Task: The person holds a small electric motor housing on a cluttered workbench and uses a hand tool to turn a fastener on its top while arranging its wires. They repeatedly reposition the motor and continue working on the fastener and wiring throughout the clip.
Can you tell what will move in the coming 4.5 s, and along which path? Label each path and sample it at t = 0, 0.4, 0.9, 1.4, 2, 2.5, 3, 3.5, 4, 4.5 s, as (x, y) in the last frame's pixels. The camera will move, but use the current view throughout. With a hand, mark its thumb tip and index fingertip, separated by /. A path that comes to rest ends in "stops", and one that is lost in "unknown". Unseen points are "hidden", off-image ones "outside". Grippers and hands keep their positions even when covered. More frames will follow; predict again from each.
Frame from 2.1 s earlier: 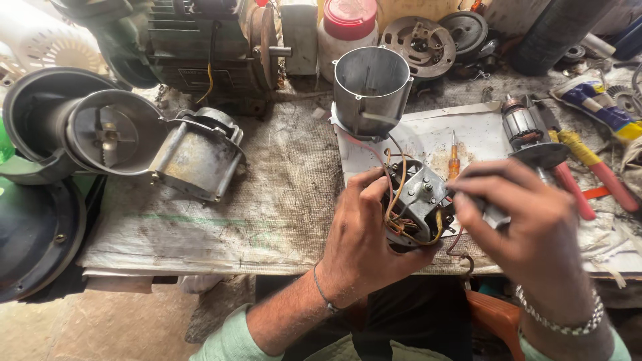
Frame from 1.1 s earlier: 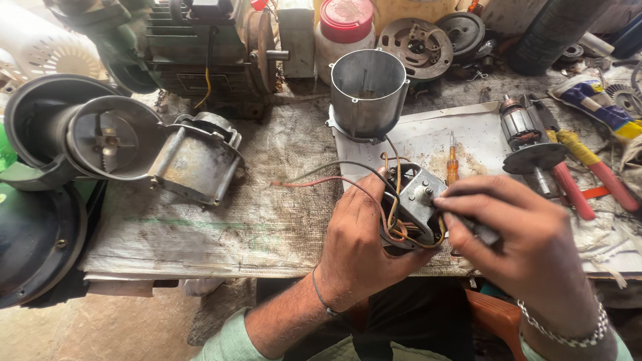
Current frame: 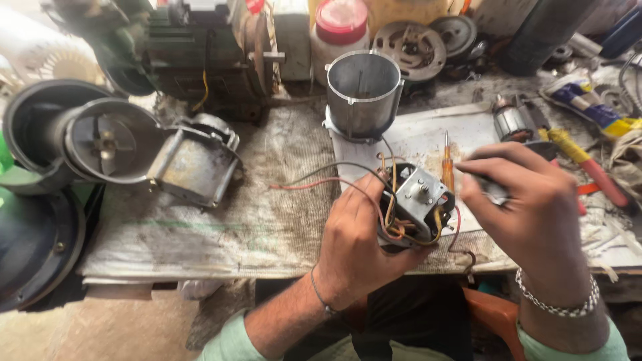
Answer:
flat dark metal hand tool: (490, 190) (495, 217) (494, 211) (482, 219) (487, 229) (477, 224) (485, 233) (471, 223) stops
left hand: (432, 242)/(385, 174) (432, 243)/(386, 174) (434, 245)/(391, 175) (430, 254)/(387, 174) (426, 253)/(402, 177) (425, 249)/(402, 176) (426, 253)/(418, 188) (405, 220)/(395, 183) (391, 223)/(389, 190) (412, 236)/(384, 197)
right hand: (465, 181)/(465, 166) (459, 204)/(454, 193) (463, 196)/(458, 183) (453, 210)/(449, 192) (455, 222)/(452, 198) (448, 216)/(444, 193) (458, 227)/(456, 202) (445, 214)/(441, 190) stops

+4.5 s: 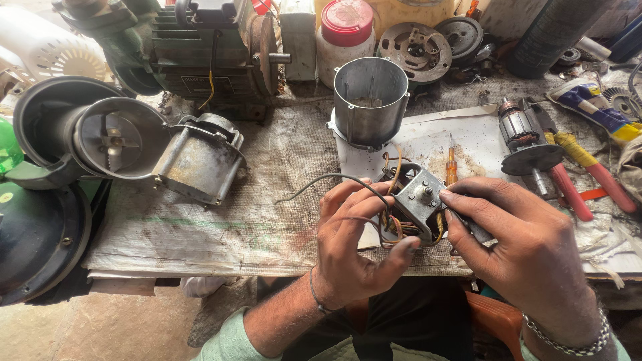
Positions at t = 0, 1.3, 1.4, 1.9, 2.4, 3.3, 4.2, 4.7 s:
flat dark metal hand tool: (476, 229) (476, 227) (473, 238) (476, 235) (479, 231) (470, 182) (454, 194) (453, 188)
left hand: (414, 238)/(386, 199) (434, 251)/(382, 166) (432, 249)/(380, 166) (433, 249)/(378, 164) (434, 250)/(381, 165) (433, 248)/(377, 170) (435, 252)/(382, 174) (433, 250)/(377, 173)
right hand: (450, 219)/(446, 195) (447, 218)/(439, 194) (446, 223)/(440, 196) (444, 237)/(435, 211) (451, 216)/(444, 191) (467, 218)/(441, 198) (462, 230)/(431, 217) (473, 221)/(441, 199)

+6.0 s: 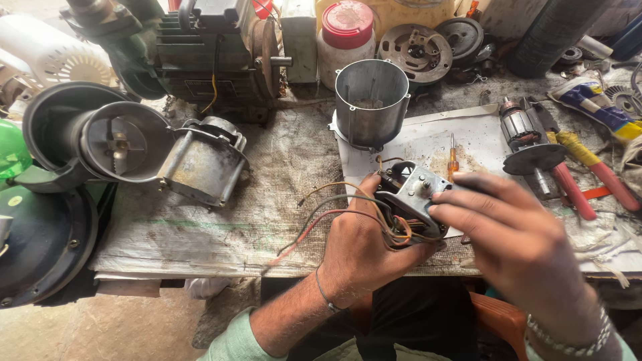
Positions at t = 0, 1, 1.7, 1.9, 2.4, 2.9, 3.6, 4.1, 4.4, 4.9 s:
flat dark metal hand tool: (456, 191) (458, 187) (468, 175) (470, 172) hidden hidden hidden hidden hidden hidden
left hand: (433, 248)/(378, 178) (433, 255)/(359, 153) (431, 251)/(351, 151) (431, 249)/(353, 152) (430, 251)/(354, 150) (429, 252)/(357, 154) (426, 251)/(361, 155) stops
right hand: (474, 229)/(440, 206) (474, 227)/(438, 198) (476, 215)/(444, 191) (469, 208)/(446, 187) (467, 225)/(436, 206) (467, 227)/(433, 211) (469, 207)/(448, 186) (465, 218)/(441, 205) (455, 242)/(426, 230) (463, 212)/(441, 198)

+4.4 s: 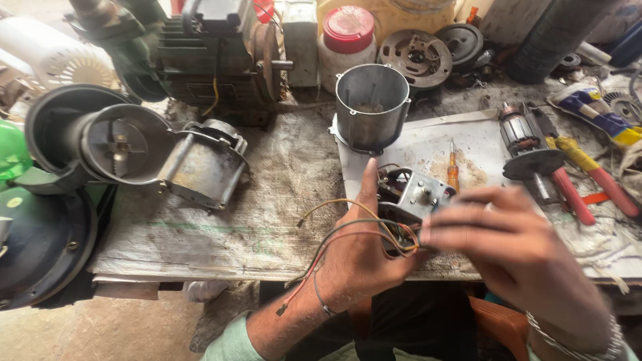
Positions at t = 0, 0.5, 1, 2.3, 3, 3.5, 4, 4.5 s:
flat dark metal hand tool: hidden hidden hidden hidden (458, 184) (454, 200) (457, 195) (463, 174)
left hand: (428, 253)/(362, 156) (425, 254)/(363, 160) (423, 255)/(361, 160) (417, 251)/(361, 161) (421, 250)/(366, 156) (415, 248)/(373, 162) stops
right hand: (455, 246)/(426, 234) (463, 217)/(441, 202) (468, 219)/(440, 201) (472, 216)/(444, 196) (474, 220)/(445, 201) (461, 238)/(438, 223) (471, 229)/(440, 218) (482, 217)/(452, 197)

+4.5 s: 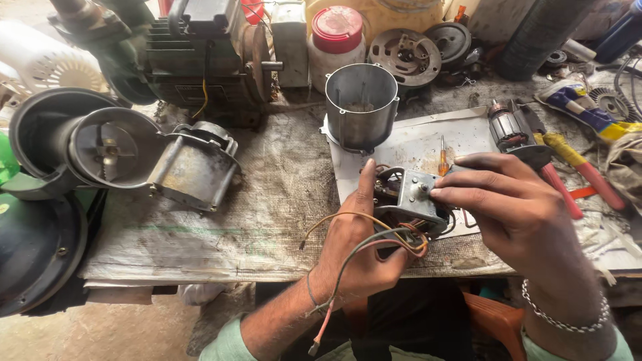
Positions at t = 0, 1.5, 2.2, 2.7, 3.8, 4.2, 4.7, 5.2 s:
flat dark metal hand tool: (454, 171) (438, 201) (434, 203) (441, 187) (445, 184) (444, 180) (453, 170) (449, 181)
right hand: (474, 213)/(444, 194) (455, 229)/(432, 217) (450, 234)/(427, 225) (457, 220)/(431, 205) (454, 216)/(433, 205) (469, 194)/(449, 180) (459, 202)/(433, 187) (456, 211)/(433, 201)

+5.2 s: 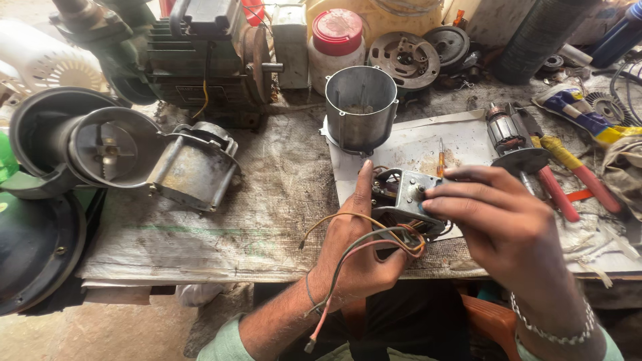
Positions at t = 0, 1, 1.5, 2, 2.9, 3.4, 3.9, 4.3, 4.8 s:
flat dark metal hand tool: (447, 183) (465, 169) (465, 170) (453, 167) (449, 185) (464, 174) (470, 172) (462, 185) (501, 158)
left hand: (403, 250)/(358, 164) (427, 249)/(376, 185) (423, 261)/(377, 179) (411, 248)/(386, 189) (408, 246)/(385, 188) (410, 246)/(384, 190) (411, 246)/(384, 195) (412, 246)/(386, 197) (416, 245)/(390, 203)
right hand: (454, 213)/(432, 203) (478, 205)/(456, 186) (475, 208)/(453, 190) (458, 203)/(437, 185) (460, 222)/(429, 209) (478, 215)/(450, 195) (485, 213)/(456, 190) (480, 223)/(447, 206) (495, 186)/(484, 172)

